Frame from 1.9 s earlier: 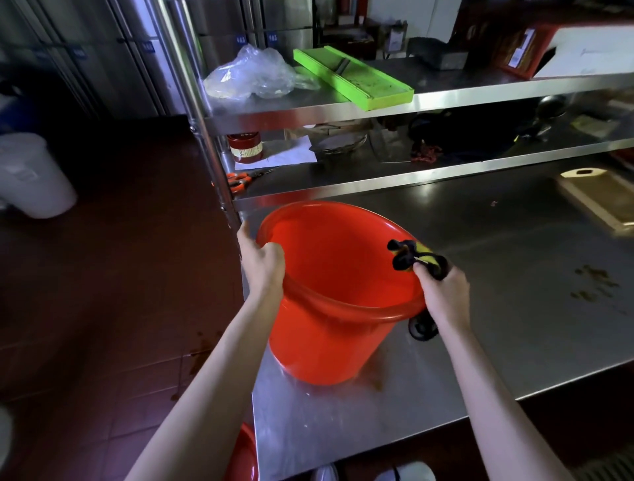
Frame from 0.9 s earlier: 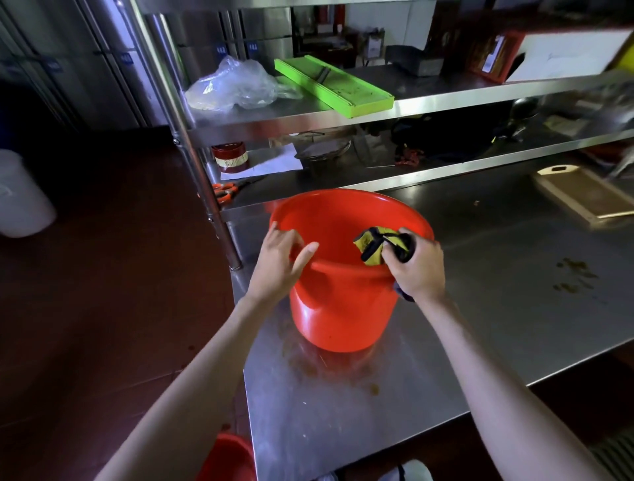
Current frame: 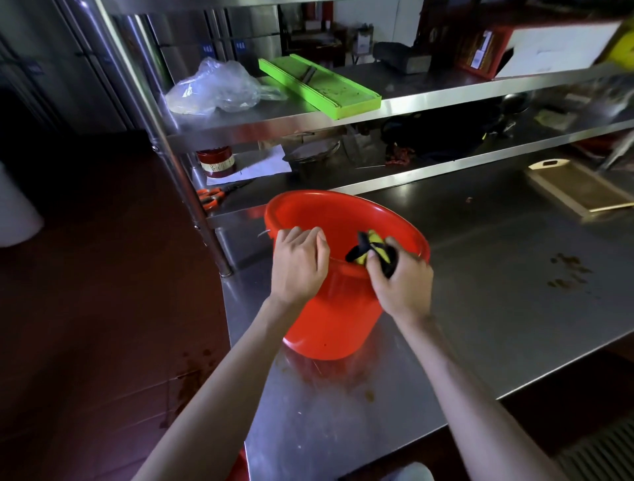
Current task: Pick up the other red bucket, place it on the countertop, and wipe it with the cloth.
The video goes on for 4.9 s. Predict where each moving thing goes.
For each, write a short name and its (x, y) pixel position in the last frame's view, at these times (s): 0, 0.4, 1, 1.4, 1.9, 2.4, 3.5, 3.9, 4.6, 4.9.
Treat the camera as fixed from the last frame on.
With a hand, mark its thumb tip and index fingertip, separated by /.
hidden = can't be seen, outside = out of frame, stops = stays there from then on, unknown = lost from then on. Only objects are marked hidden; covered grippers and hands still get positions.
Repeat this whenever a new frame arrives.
large red bucket with wire handle: (339, 275) (342, 277) (343, 277) (337, 280) (320, 307) (313, 307) (309, 291) (319, 276) (330, 269) (328, 278)
yellow and black cloth: (373, 254) (407, 236) (402, 219) (365, 218) (393, 229) (362, 230) (330, 236) (341, 328) (344, 315) (345, 232)
left hand: (311, 231)/(313, 254) (298, 206)/(283, 242) (306, 204)/(308, 222) (300, 190)/(297, 207) (291, 203)/(286, 238) (313, 216)/(299, 231) (301, 205)/(262, 232) (318, 203)/(275, 224) (344, 194)/(306, 213) (342, 203)/(305, 222)
right hand: (375, 252)/(382, 246) (406, 222)/(406, 232) (402, 207)/(405, 212) (369, 218)/(376, 214) (397, 215)/(393, 227) (351, 253)/(355, 236) (320, 251)/(321, 230) (341, 355)/(328, 327) (345, 334)/(328, 310) (335, 240)/(336, 223)

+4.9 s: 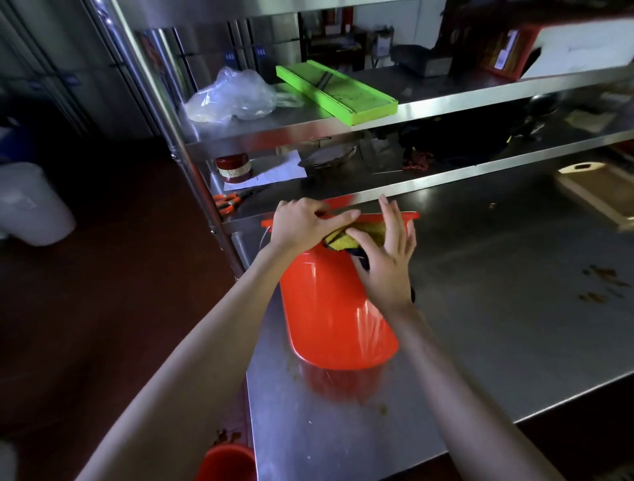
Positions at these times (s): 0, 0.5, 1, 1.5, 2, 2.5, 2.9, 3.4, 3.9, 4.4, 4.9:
large red bucket with wire handle: (340, 288) (345, 291) (351, 291) (344, 282) (337, 267) (333, 291) (338, 301) (347, 289) (350, 288) (346, 282) (354, 287)
yellow and black cloth: (359, 241) (381, 244) (383, 246) (371, 273) (363, 349) (348, 260) (375, 273) (361, 321) (366, 329) (363, 328) (372, 290)
left hand: (355, 212)/(318, 231) (324, 212)/(308, 237) (343, 208)/(329, 231) (334, 202)/(318, 229) (322, 192)/(301, 221) (334, 208)/(318, 225) (315, 213)/(301, 237) (335, 204)/(324, 231) (343, 203)/(333, 222) (333, 201)/(322, 225) (348, 204)/(334, 223)
right hand: (348, 249)/(349, 231) (369, 254)/(373, 242) (369, 257)/(372, 241) (356, 287)/(358, 273) (359, 368)/(353, 353) (347, 258)/(343, 244) (380, 259)/(378, 245) (351, 332)/(347, 319) (354, 339)/(351, 328) (353, 340)/(352, 332) (361, 296)/(360, 285)

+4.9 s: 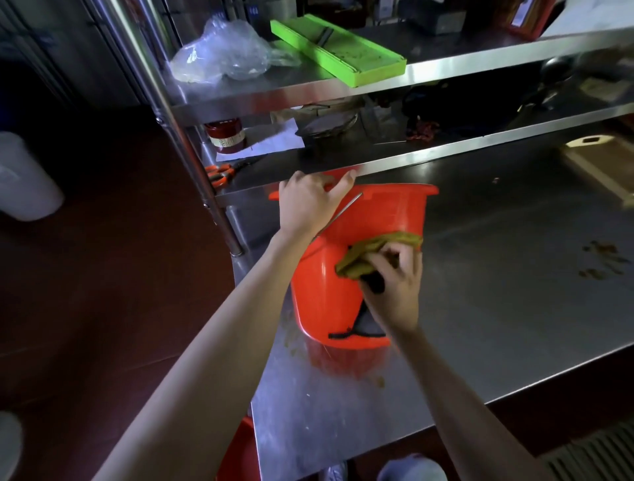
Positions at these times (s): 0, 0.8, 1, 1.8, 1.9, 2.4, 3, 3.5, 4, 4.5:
large red bucket with wire handle: (355, 263) (357, 281) (358, 280) (348, 277) (348, 276) (344, 273) (351, 276) (344, 272) (337, 260) (339, 251)
yellow and black cloth: (373, 266) (393, 255) (393, 254) (388, 256) (388, 255) (379, 268) (394, 270) (368, 289) (358, 313) (363, 280)
left hand: (350, 173)/(334, 195) (374, 216)/(346, 226) (351, 264)/(359, 204) (390, 190)/(350, 127) (399, 199)/(365, 128) (385, 191)/(375, 120) (351, 192)/(324, 225) (348, 182)/(327, 212) (332, 170)/(310, 204) (338, 162)/(317, 195)
right hand: (362, 271)/(361, 260) (388, 253)/(387, 247) (392, 248)/(392, 241) (373, 251)/(377, 244) (371, 249)/(374, 241) (368, 239)/(358, 211) (393, 272)/(393, 255) (354, 298)/(355, 280) (349, 330)/(343, 312) (352, 292)/(351, 276)

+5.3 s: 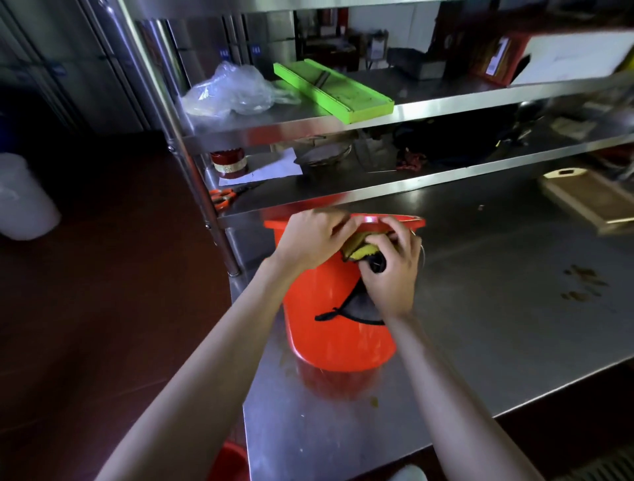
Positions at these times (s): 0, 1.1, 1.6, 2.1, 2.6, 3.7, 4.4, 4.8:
large red bucket with wire handle: (343, 290) (340, 273) (348, 280) (348, 295) (346, 300) (338, 276) (338, 293) (348, 300)
yellow and black cloth: (368, 268) (355, 285) (361, 287) (374, 283) (359, 278) (362, 285) (355, 270) (378, 274)
left hand: (356, 214)/(334, 232) (356, 198)/(324, 219) (372, 210)/(336, 228) (366, 234)/(338, 250) (363, 225)/(330, 237) (352, 202)/(328, 215) (345, 213)/(333, 223) (313, 222)/(303, 250)
right hand: (365, 256)/(365, 245) (350, 289)/(343, 282) (360, 282)/(348, 281) (372, 276)/(370, 265) (348, 278)/(347, 268) (353, 291)/(351, 278) (356, 244)/(351, 241) (379, 262)/(376, 249)

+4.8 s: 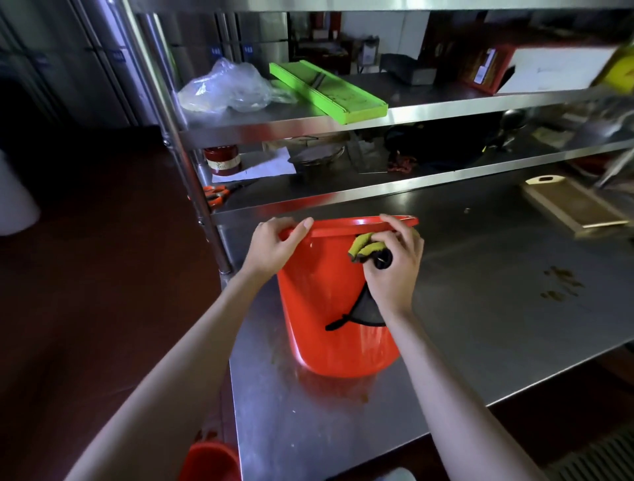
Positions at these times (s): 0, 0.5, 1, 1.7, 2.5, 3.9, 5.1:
large red bucket with wire handle: (342, 295) (333, 288) (336, 281) (344, 285) (356, 305) (335, 300) (348, 309)
yellow and black cloth: (371, 270) (356, 325) (353, 317) (354, 350) (390, 277) (350, 281) (382, 279)
left hand: (309, 218)/(298, 246) (335, 205)/(306, 234) (339, 198)/(314, 226) (354, 202)/(331, 229) (326, 222)/(307, 243) (337, 213)/(312, 241) (302, 218)/(287, 247)
right hand: (372, 258)/(370, 245) (349, 335)/(343, 321) (344, 331)/(341, 316) (340, 365)/(345, 347) (384, 267)/(388, 251) (338, 280)/(340, 265) (369, 267)/(375, 254)

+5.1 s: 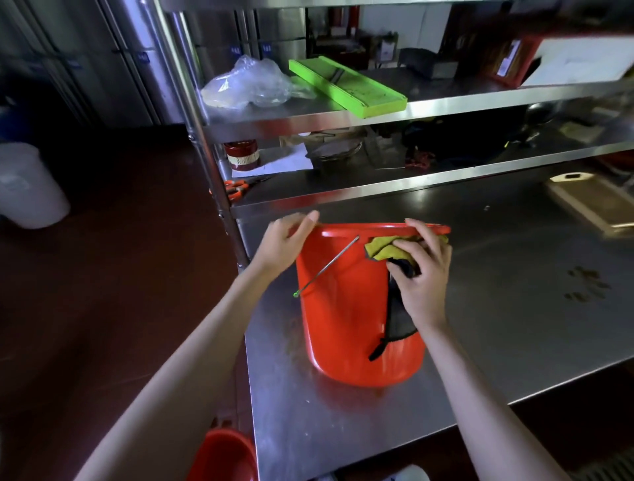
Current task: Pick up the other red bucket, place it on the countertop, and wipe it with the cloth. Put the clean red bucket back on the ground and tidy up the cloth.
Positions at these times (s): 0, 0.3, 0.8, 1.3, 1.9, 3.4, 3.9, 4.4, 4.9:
large red bucket with wire handle: (365, 300) (356, 302) (357, 296) (360, 292) (354, 274) (342, 377) (201, 471) outside (46, 432)
yellow and black cloth: (399, 272) (388, 263) (383, 259) (390, 274) (398, 352) (437, 439) outside outside outside
left hand: (321, 210)/(305, 238) (335, 212)/(318, 237) (338, 209)/(326, 233) (357, 202)/(338, 225) (344, 190)/(331, 213) (305, 346)/(282, 322) outside outside outside
right hand: (386, 259)/(392, 247) (374, 255)/(381, 244) (367, 250)/(375, 239) (373, 274)/(380, 261) (391, 357)/(396, 341) (426, 370)/(434, 368) outside outside (95, 475)/(121, 454)

